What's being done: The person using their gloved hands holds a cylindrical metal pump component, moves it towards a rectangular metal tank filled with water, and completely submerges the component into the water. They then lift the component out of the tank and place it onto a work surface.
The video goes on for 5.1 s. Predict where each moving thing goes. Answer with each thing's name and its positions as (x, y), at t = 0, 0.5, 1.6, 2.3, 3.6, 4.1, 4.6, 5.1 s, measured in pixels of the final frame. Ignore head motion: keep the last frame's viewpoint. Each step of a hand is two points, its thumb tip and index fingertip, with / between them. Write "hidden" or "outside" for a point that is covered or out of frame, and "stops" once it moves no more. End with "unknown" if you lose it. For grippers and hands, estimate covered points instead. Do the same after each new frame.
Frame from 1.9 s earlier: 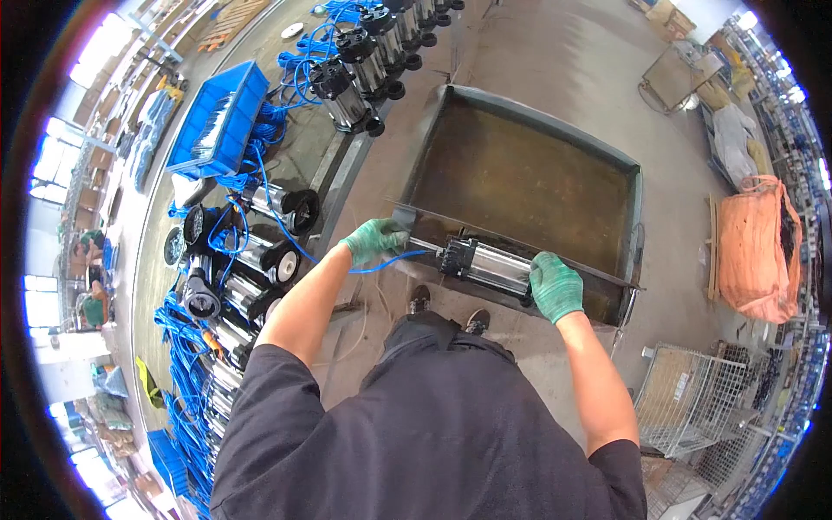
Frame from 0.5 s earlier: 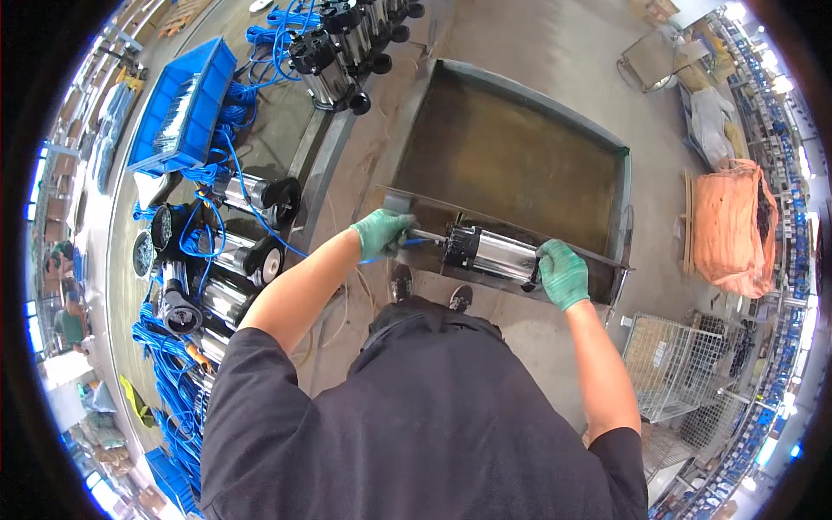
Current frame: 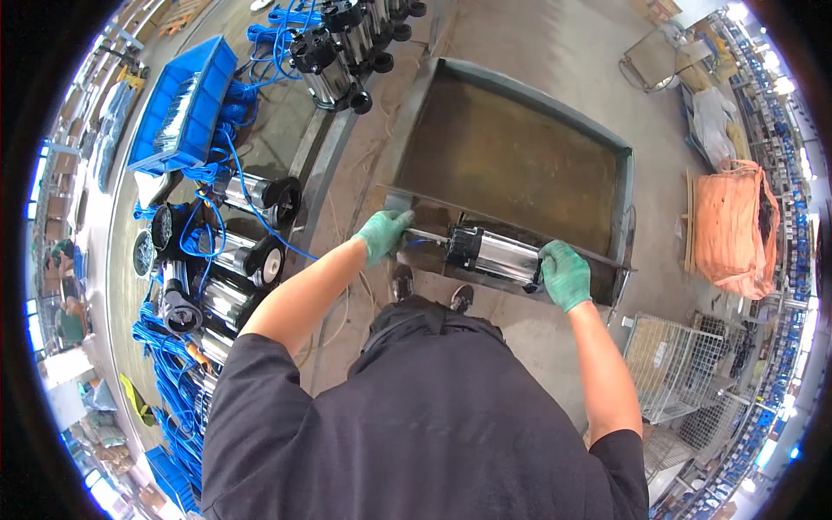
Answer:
metal air screwdriver: (416, 233) (417, 232) (363, 201) (393, 199) stops
left hand: (412, 214)/(411, 229) (413, 218)/(416, 224) (368, 194)/(367, 191) (426, 262)/(419, 218) (441, 264)/(429, 227) (440, 257)/(424, 223) (436, 253)/(423, 219) (408, 243)/(392, 219)
right hand: (546, 257)/(544, 253) (546, 257)/(544, 252) (542, 255)/(542, 251) (554, 275)/(554, 282) (553, 267)/(545, 271) (555, 286)/(540, 270) (551, 284)/(553, 278) (569, 264)/(553, 276)

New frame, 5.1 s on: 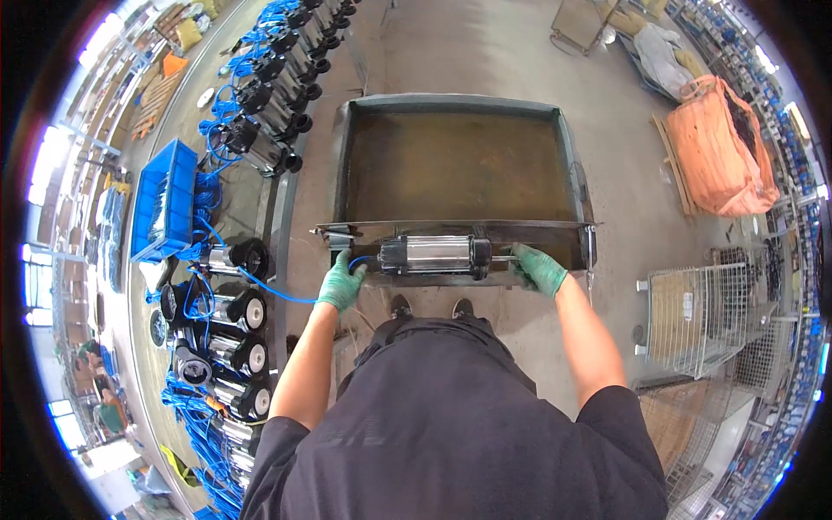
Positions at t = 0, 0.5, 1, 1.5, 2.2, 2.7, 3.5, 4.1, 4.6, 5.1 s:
steel cylindrical pump with blue cable: (435, 255) (432, 253) (462, 249) (447, 249) (422, 239) (423, 239) (422, 240) (425, 240) (339, 258) (218, 217)
left hand: (364, 266)/(348, 250) (362, 256)/(360, 270) (363, 242)/(360, 250) (356, 248)/(357, 251) (370, 222)/(370, 228) (372, 225)/(370, 229) (369, 234)/(366, 230) (359, 233)/(351, 230) (238, 247)/(223, 252) (152, 217)/(149, 210)
right hand: (517, 240)/(507, 257) (502, 272)/(499, 260) (577, 257)/(579, 251) (509, 243)/(516, 251) (468, 254)/(475, 242) (469, 254)/(474, 244) (473, 254)/(478, 247) (470, 255)/(476, 249) (435, 252)/(424, 233) (263, 192)/(271, 198)

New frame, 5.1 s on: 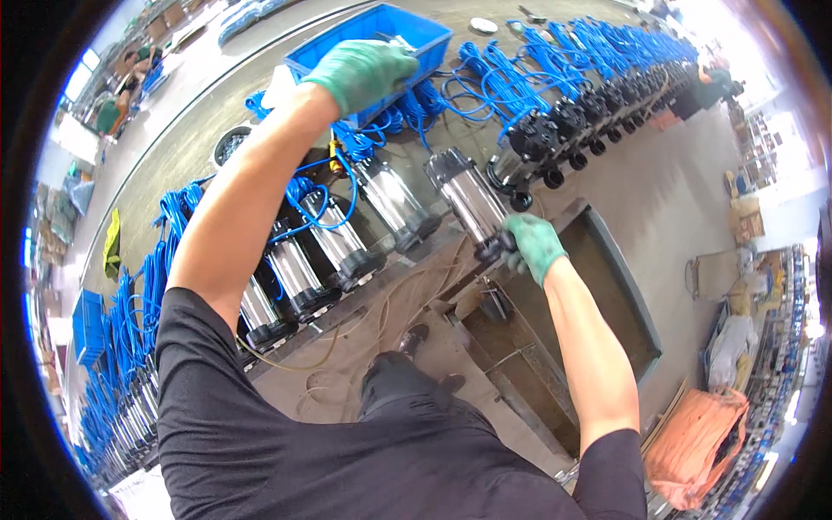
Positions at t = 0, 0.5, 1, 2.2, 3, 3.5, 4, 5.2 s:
steel cylindrical pump with blue cable: (471, 201) (443, 168) stops
steel cylindrical pump with blue cable: (250, 223) (248, 218) (257, 202) (537, 362) (514, 405) (591, 401) (551, 388) (522, 376)
left hand: (400, 86)/(405, 74) (244, 171)/(248, 158) (279, 225)/(264, 206) (603, 429)/(586, 405) (307, 290)/(290, 285) (471, 207)/(450, 230) (477, 295)/(453, 299) (471, 356)/(472, 345)
right hand: (508, 221)/(504, 230) (475, 176)/(470, 185) (533, 320)/(527, 317) (577, 416)/(604, 373) (564, 448)/(584, 427) (614, 440)/(634, 430) (567, 424)/(584, 409) (544, 422)/(554, 409)

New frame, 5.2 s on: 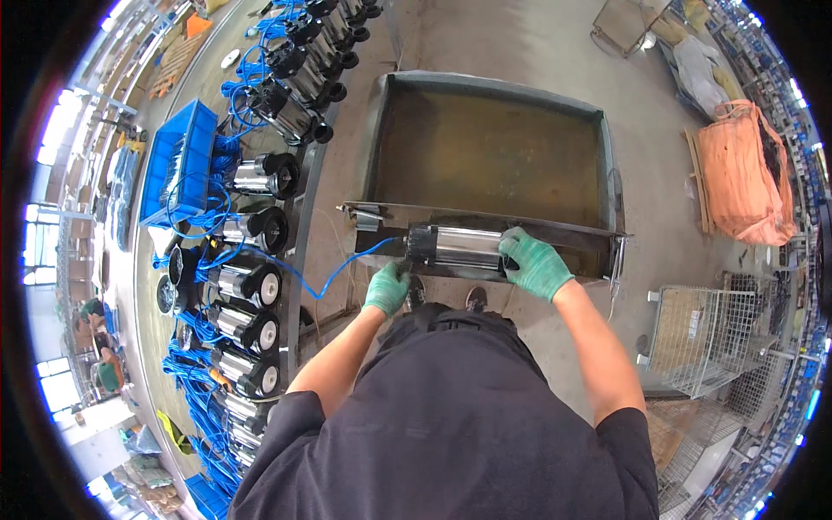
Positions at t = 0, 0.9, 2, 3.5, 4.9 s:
left hand: (405, 270)/(401, 261) (427, 278)/(415, 277) (404, 247)/(391, 237) (422, 250)/(397, 234) (429, 259)/(401, 244)
right hand: (511, 270)/(506, 250) (510, 268)/(503, 247) (603, 273)/(600, 275) (536, 254)/(531, 255) (536, 258)/(530, 250)

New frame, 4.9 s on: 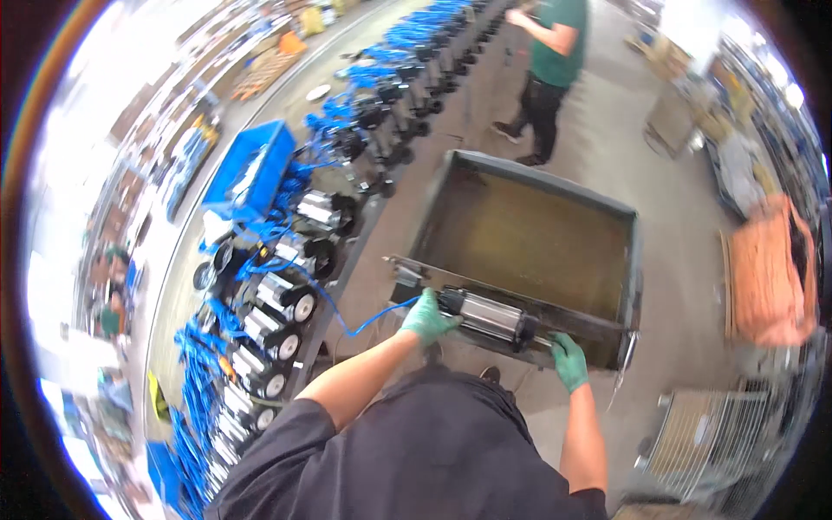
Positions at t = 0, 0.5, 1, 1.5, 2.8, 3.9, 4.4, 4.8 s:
metal air gun with hose: (627, 351) (627, 351) (627, 351) (627, 351) (627, 351) (611, 355) (562, 362) (560, 360)
left hand: (458, 324)/(436, 306) (472, 320)/(446, 300) (475, 318)/(451, 294) (481, 315)/(453, 285) (469, 319)/(447, 296) (450, 317)/(436, 296) stops
right hand: (553, 344)/(549, 336) (559, 342)/(555, 340) (570, 337)/(568, 327) (563, 331)/(567, 321) (558, 345)/(563, 329) (605, 337)/(606, 338) (566, 342)/(560, 343) (566, 340)/(557, 343)

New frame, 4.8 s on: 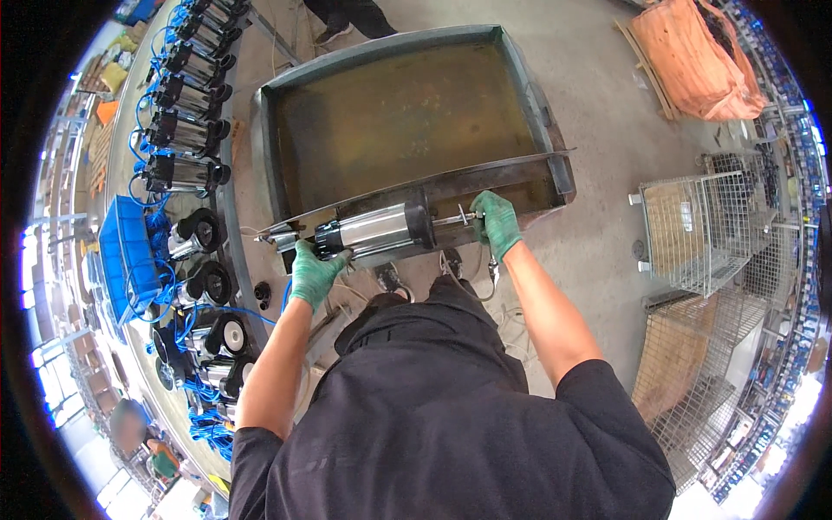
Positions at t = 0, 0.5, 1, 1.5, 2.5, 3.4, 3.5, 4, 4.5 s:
steel cylindrical pump with blue cable: (374, 229) (377, 231) (373, 231) (379, 230) (378, 228) (341, 215) stops
metal air gun with hose: (485, 227) (566, 211) (544, 217) (494, 228) (482, 231) (424, 163) stops
left hand: (348, 251)/(324, 242) (342, 254)/(310, 236) (353, 253)/(323, 246) (357, 251)/(327, 243) (352, 251)/(322, 243) (331, 247)/(313, 251) stops
right hand: (481, 199)/(473, 209) (567, 188)/(563, 196) (543, 188)/(539, 191) (492, 200)/(488, 208) (473, 206)/(470, 210) (407, 155)/(409, 156) stops

